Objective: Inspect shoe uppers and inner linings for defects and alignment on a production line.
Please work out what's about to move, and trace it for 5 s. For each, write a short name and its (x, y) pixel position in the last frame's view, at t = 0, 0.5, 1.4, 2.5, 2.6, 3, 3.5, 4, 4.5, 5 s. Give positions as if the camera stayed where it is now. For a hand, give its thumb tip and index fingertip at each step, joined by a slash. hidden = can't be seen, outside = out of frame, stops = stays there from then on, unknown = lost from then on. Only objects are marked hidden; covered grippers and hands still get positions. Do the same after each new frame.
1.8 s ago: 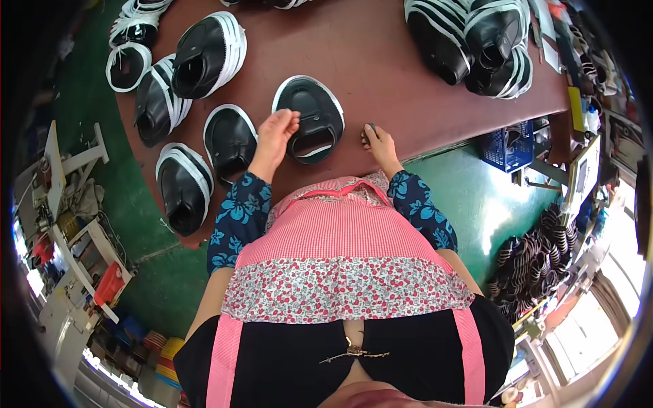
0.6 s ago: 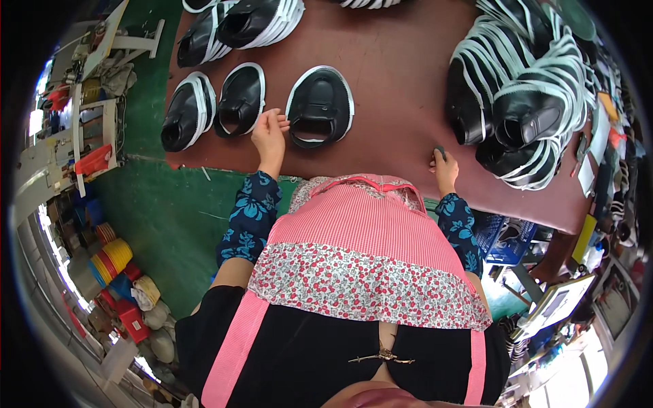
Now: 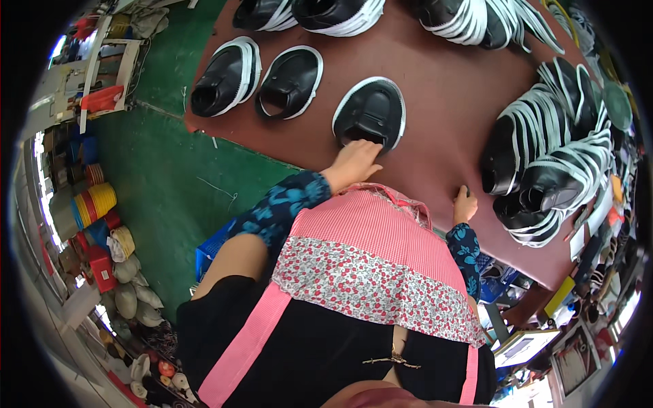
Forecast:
black shoe upper with white edge: (369, 114) outside stops
gray-handled awl: (466, 191) (463, 192) (528, 227) hidden hidden hidden hidden (470, 189) (460, 185) (449, 180)
stack of black shoe uppers: (563, 175) (563, 175) (563, 175) (582, 190) (591, 198) (440, 153) (416, 160) (441, 164) stops
left hand: (378, 162)/(380, 149) (316, 36)/(327, 28) (524, 188)/(537, 182) (537, 218)/(553, 214) (543, 233)/(559, 225) (442, 202)/(442, 189) (393, 207)/(398, 180) (429, 200)/(414, 190) (416, 184)/(423, 172) (420, 186)/(421, 177)
right hand: (464, 185)/(462, 193) (463, 186)/(465, 193) (527, 224)/(528, 225) (596, 216)/(593, 200) (605, 221)/(603, 201) (457, 165)/(449, 153) (447, 182)/(436, 179) (468, 189)/(462, 190) (436, 189)/(435, 192) (447, 179)/(446, 179)

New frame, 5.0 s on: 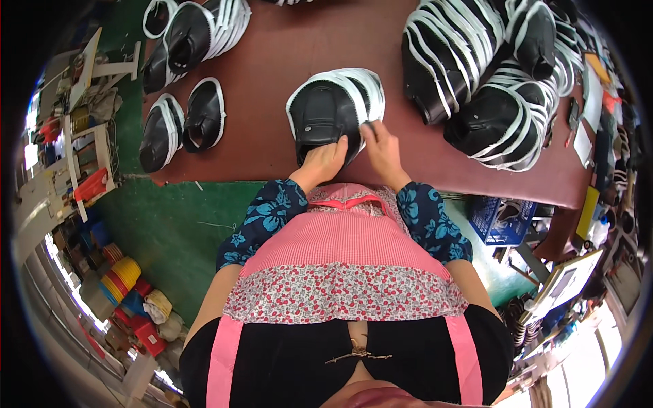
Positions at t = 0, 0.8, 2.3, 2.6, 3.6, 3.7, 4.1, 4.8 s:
gray-handled awl: (367, 128) (388, 129) (380, 135) (381, 133) (375, 159) (383, 150) (384, 146) (390, 135)
stack of black shoe uppers: (335, 112) (338, 116) (338, 116) (338, 116) (338, 116) (338, 116) (336, 118) (349, 108)
black shoe upper with white edge: hidden (276, 137) (202, 115) stops
black shoe upper with white edge: hidden hidden (294, 141) (312, 125) (298, 110) (263, 87) (255, 75) (255, 75)
left hand: (340, 148)/(341, 138) (274, 141)/(301, 144) (287, 153)/(295, 148) (332, 139)/(332, 136) (305, 134)/(304, 127) (276, 114)/(270, 108) (340, 166)/(329, 160) (311, 163)/(316, 155)
right hand: (362, 127)/(366, 127) (380, 126)/(379, 133) (372, 133)/(373, 134) (369, 129)/(376, 133) (369, 156)/(374, 164) (380, 145)/(375, 155) (384, 137)/(377, 141) (383, 131)/(378, 136)

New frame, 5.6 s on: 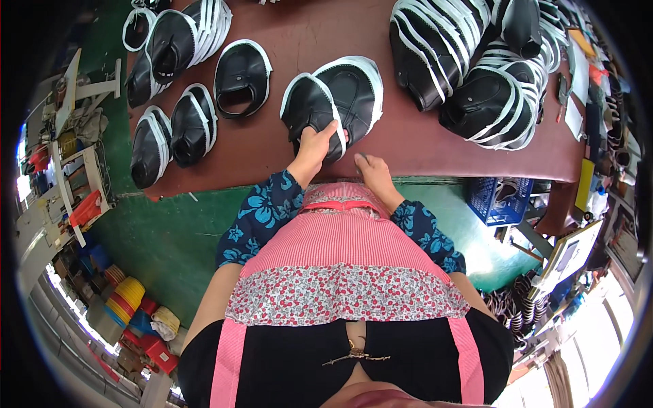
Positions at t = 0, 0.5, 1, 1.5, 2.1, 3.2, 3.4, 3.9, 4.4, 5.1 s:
gray-handled awl: (360, 163) (369, 122) (386, 119) (382, 123) (387, 114) (385, 113) (372, 129) (381, 113) (392, 110) (383, 105)
small bunch of black shoe uppers: (311, 114) (304, 125) (184, 134) (190, 125) (190, 125) (190, 125) (190, 125) (190, 125) (190, 125) hidden
small bunch of black shoe uppers: hidden hidden hidden hidden (291, 120) (314, 108) (309, 102) (283, 113) (275, 121) (182, 127)
left hand: (337, 122)/(340, 126) (334, 162)/(326, 154) (191, 162)/(179, 157) (342, 150)/(338, 143) (304, 152)/(302, 142) (340, 146)/(331, 133) (340, 134)/(329, 123) (294, 144)/(294, 135) (278, 155)/(278, 144) (181, 158)/(166, 151)
right hand: (357, 153)/(362, 164) (368, 118)/(359, 121) (386, 114)/(378, 115) (386, 116)/(376, 118) (391, 106)/(380, 108) (382, 110)/(383, 115) (367, 124)/(373, 129) (380, 109)/(371, 112) (388, 105)/(384, 110) (374, 103)/(374, 102)

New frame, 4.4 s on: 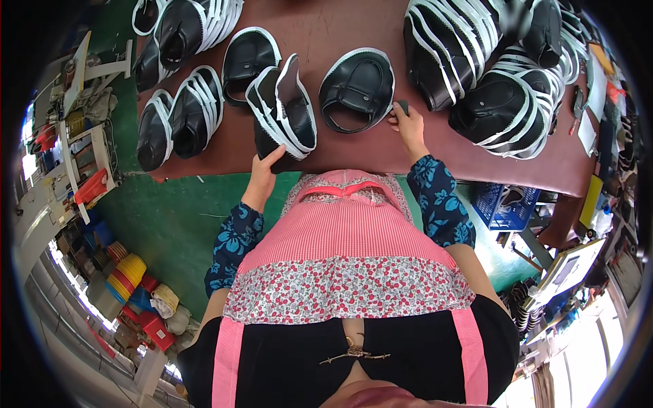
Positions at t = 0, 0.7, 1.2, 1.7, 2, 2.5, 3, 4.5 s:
gray-handled awl: (401, 107) (392, 102) (295, 100) (460, 108) (503, 45) (460, 34) hidden (382, 127)
small bunch of black shoe uppers: (282, 112) (189, 113) stops
black shoe upper with white edge: (357, 91) (349, 91) (241, 85) (258, 40) stops
stack of black shoe uppers: (447, 49) (447, 49) (447, 49) (447, 49) (468, 37) (441, 46) (356, 95) (347, 95)
left hand: (282, 148)/(283, 136) (186, 146)/(171, 138) (262, 132)/(252, 136) (344, 82)/(343, 77) (456, 111)/(450, 92) (449, 83)/(448, 71) (375, 161)/(363, 151) (346, 123)/(346, 120)
right hand: (397, 103)/(393, 106) (382, 100)/(383, 99) (280, 105)/(287, 100) (454, 100)/(454, 102) (499, 39)/(503, 41) (454, 35)/(458, 31) (392, 119)/(383, 112) (376, 128)/(385, 129)

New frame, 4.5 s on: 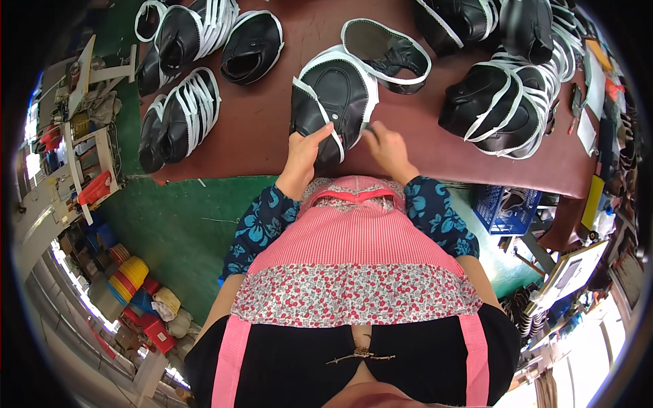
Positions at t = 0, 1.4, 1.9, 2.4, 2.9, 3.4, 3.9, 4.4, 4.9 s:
gray-handled awl: (368, 129) (369, 140) (375, 112) (361, 119) (383, 120) (382, 112) (380, 104) hidden hidden
black shoe upper with white edge: (314, 120) (311, 118) (277, 151) (308, 124) (242, 52) stops
black shoe upper with white edge: hidden hidden hidden hidden hidden (321, 101) (289, 122) (303, 115) (306, 110)
left hand: (331, 126)/(331, 123) (326, 122)/(328, 119) (294, 167)/(299, 167) (334, 168)/(318, 163) (243, 74)/(232, 65) (324, 115)/(336, 133) (257, 125)/(278, 128) (309, 118)/(335, 131) (320, 122)/(336, 135)
right hand: (363, 130)/(372, 131) (362, 135)/(369, 138) (375, 109)/(377, 112) (366, 109)/(364, 119) (386, 111)/(381, 117) (327, 98)/(341, 95) (374, 99)/(375, 105) (327, 108)/(341, 114) (330, 121)/(345, 130)

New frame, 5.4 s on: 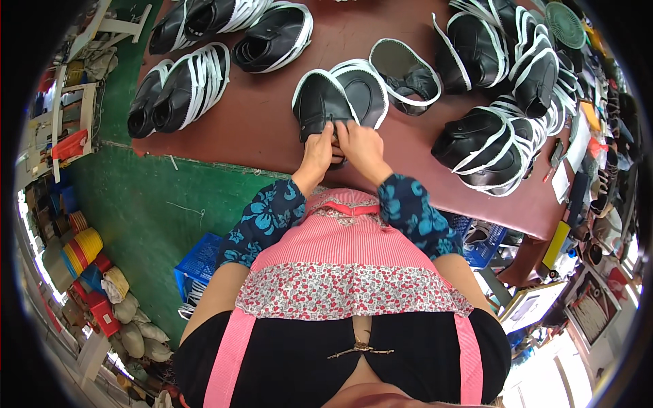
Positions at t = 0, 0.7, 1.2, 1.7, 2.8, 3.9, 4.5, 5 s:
gray-handled awl: hidden (371, 171) (391, 156) (428, 178) (452, 191) (452, 191) hidden hidden
black shoe upper with white edge: (322, 107) (308, 113) (292, 120) (360, 92) (578, 82) (543, 53) (526, 82) (444, 80)
black-handled scissors: hidden hidden (536, 168) (536, 168) (535, 169) (555, 199) (495, 178) (489, 208)
left hand: (328, 122)/(339, 144) (305, 106)/(305, 104) (287, 118)/(287, 103) (362, 110)/(354, 79) (560, 111)/(572, 82) (533, 86)/(534, 54) (512, 118)/(512, 97) (431, 123)/(428, 91)
right hand: (338, 125)/(347, 137) (355, 165)/(357, 170) (366, 152)/(367, 152) (389, 154)/(389, 150) (521, 161)/(520, 167) (550, 179)/(537, 167) (508, 142)/(447, 190) (472, 170)/(428, 205)

